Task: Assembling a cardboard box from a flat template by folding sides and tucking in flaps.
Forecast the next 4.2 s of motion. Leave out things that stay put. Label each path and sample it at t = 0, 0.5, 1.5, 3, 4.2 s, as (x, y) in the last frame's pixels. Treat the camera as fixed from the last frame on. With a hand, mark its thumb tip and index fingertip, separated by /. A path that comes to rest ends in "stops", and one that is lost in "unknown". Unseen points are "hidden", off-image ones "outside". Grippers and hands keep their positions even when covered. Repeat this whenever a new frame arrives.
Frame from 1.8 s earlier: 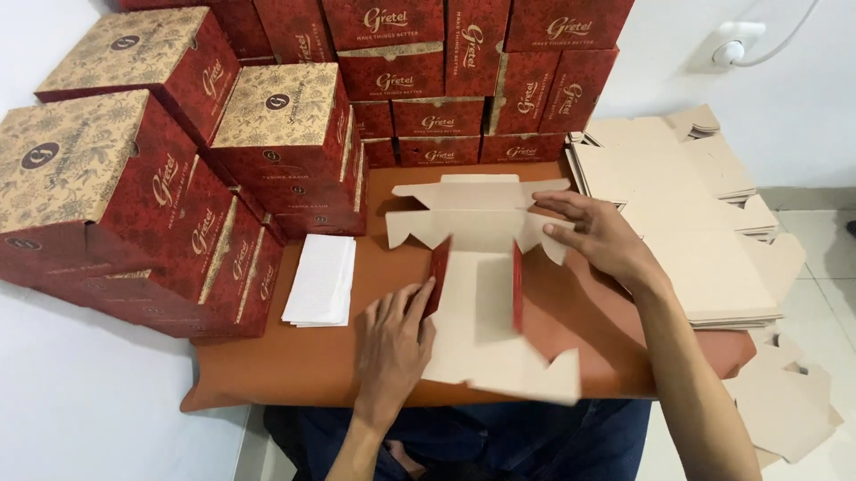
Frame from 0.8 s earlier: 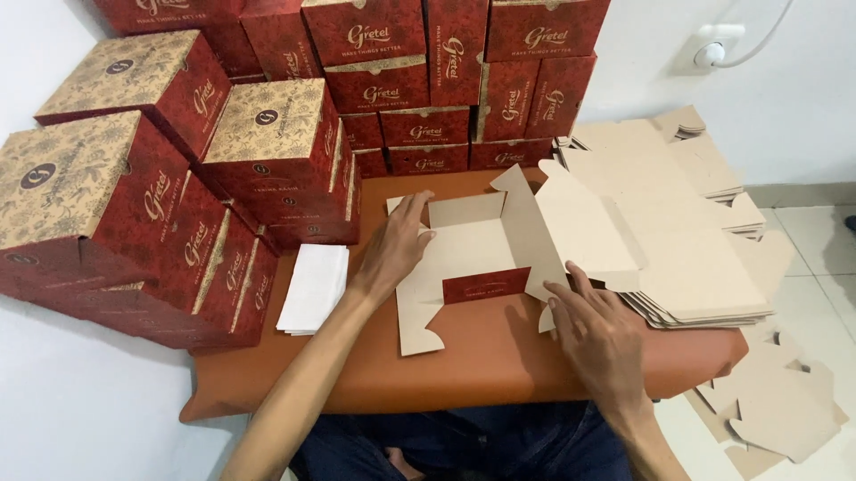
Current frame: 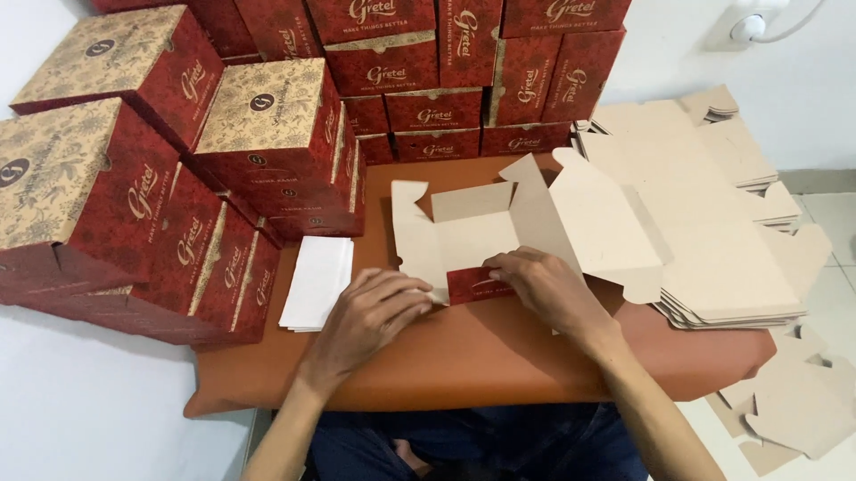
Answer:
left hand: (427, 309)/(430, 305) (467, 281)/(473, 275) (481, 291)/(479, 279) (478, 292)/(480, 270) (479, 292)/(480, 268)
right hand: (497, 272)/(491, 272) (494, 280)/(490, 281) (622, 321)/(565, 288) (513, 277)/(513, 285) (509, 279)/(504, 281)

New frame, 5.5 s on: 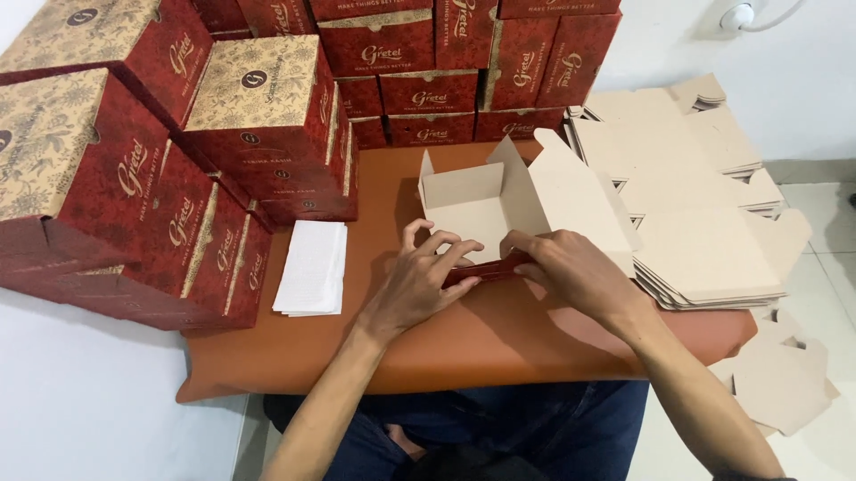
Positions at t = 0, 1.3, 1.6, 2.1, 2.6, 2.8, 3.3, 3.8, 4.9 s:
right hand: (515, 268)/(511, 259) (510, 258)/(516, 267) (511, 270)/(515, 272) (503, 267)/(500, 269) (507, 273)/(501, 271) (499, 271)/(493, 270) (499, 271)/(492, 269) (537, 265)/(535, 256) (514, 265)/(512, 260)

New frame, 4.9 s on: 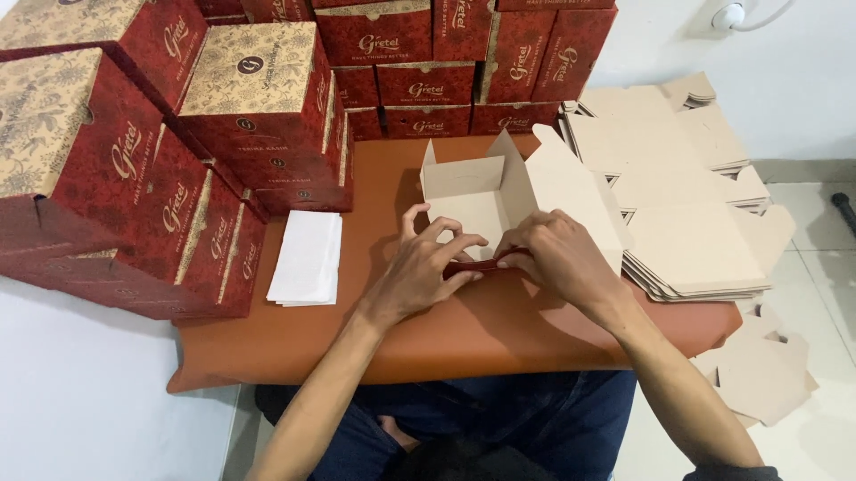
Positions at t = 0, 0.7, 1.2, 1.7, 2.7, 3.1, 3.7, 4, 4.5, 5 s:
red and tan cardboard box: (481, 215) (478, 214) (480, 215) (481, 215) (491, 246) (478, 265) (486, 233) (470, 215) stops
left hand: (471, 273)/(483, 243) (479, 265)/(470, 262) (476, 274)/(467, 264) (475, 264)/(470, 262) (483, 322)/(494, 276) (400, 250)/(434, 236) (467, 274)/(460, 272) (468, 251)/(464, 248) (465, 270)/(489, 210) (463, 268)/(482, 205)
right hand: (510, 256)/(508, 251) (504, 263)/(504, 260) (493, 269)/(487, 241) (468, 279)/(477, 236) (487, 319)/(504, 275) (551, 312)/(531, 311) (562, 228)/(540, 198) (527, 296)/(528, 278) (513, 246)/(527, 241) (497, 251)/(505, 243)

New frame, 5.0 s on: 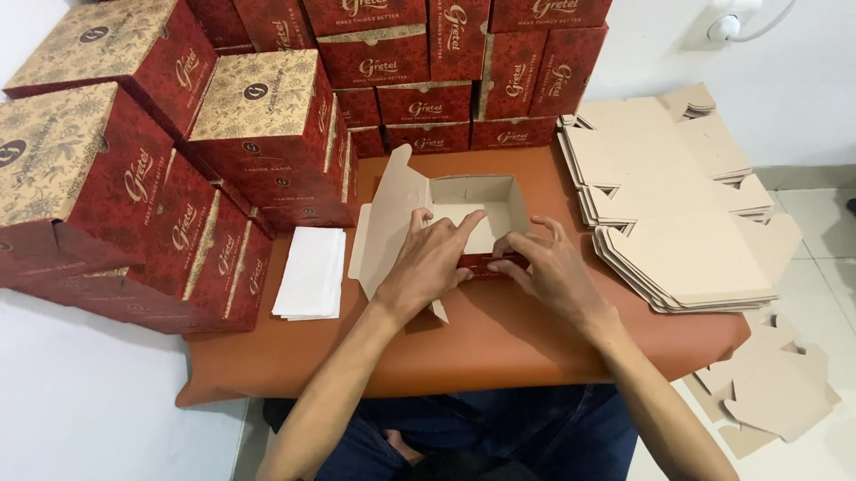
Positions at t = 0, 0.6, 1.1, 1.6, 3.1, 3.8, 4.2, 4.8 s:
left hand: (461, 281)/(479, 219) (408, 298)/(445, 292) (452, 269)/(455, 250) (455, 268)/(462, 252) (398, 293)/(435, 253) (429, 308)/(454, 263) (449, 312)/(457, 267) (461, 281)/(469, 266)
right hand: (494, 264)/(501, 256) (491, 266)/(490, 254) (491, 269)/(489, 258) (491, 269)/(489, 259) (473, 271)/(478, 263) (471, 272)/(475, 264) (473, 271)/(472, 264) (485, 272)/(486, 270)

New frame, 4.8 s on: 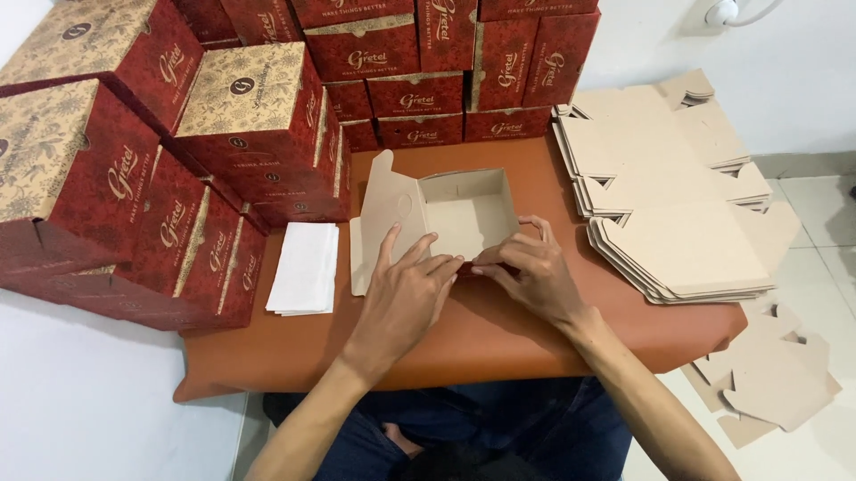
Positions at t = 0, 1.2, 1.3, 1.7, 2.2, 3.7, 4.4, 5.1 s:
red and tan cardboard box: (460, 223) (477, 261) (475, 261) (474, 260) (467, 260) (455, 225) (458, 232) (460, 231)
left hand: (454, 276)/(462, 261) (417, 286)/(435, 281) (414, 285)/(431, 278) (403, 269)/(421, 257) (418, 257)/(398, 226) (387, 196)/(377, 138) (407, 225)/(402, 185) (405, 230)/(404, 189)
right hand: (478, 266)/(479, 265) (508, 232)/(506, 219) (515, 227)/(510, 225) (515, 234)/(511, 226) (508, 224)/(524, 226) (517, 189)/(529, 147) (515, 221)/(515, 163) (513, 223)/(510, 176)

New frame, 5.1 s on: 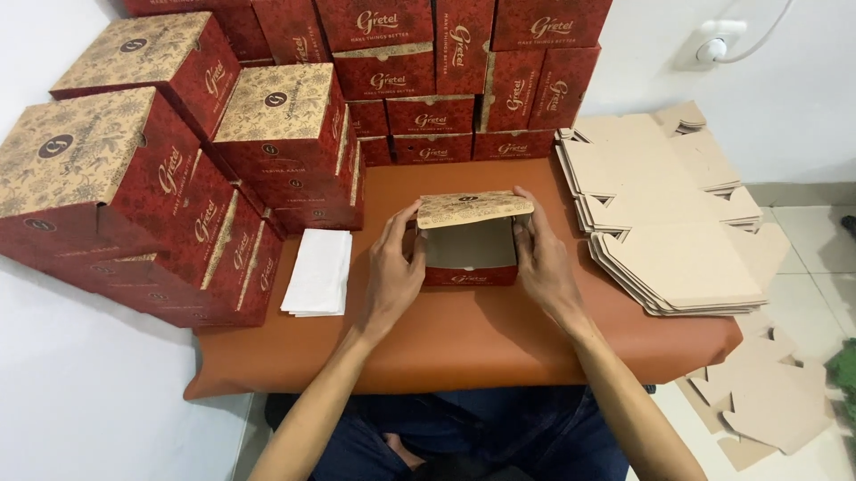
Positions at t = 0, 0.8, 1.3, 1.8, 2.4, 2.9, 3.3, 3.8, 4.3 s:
red and tan cardboard box: (471, 239) (472, 239) (471, 238) (470, 240) (460, 239) (450, 252) (464, 247) (465, 239) (467, 238)
left hand: (419, 237)/(420, 198) (417, 255)/(422, 211) (413, 270)/(422, 217) (418, 272)/(432, 219) (410, 266)/(422, 210) (388, 261)/(361, 219) (481, 307)/(441, 263) (485, 295)/(453, 242) (483, 281)/(446, 229)
right hand: (521, 232)/(519, 189) (524, 255)/(513, 205) (518, 262)/(511, 216) (525, 261)/(500, 212) (514, 274)/(499, 214) (513, 253)/(481, 227) (533, 251)/(504, 243) (511, 245)/(495, 221) (510, 247)/(497, 212)

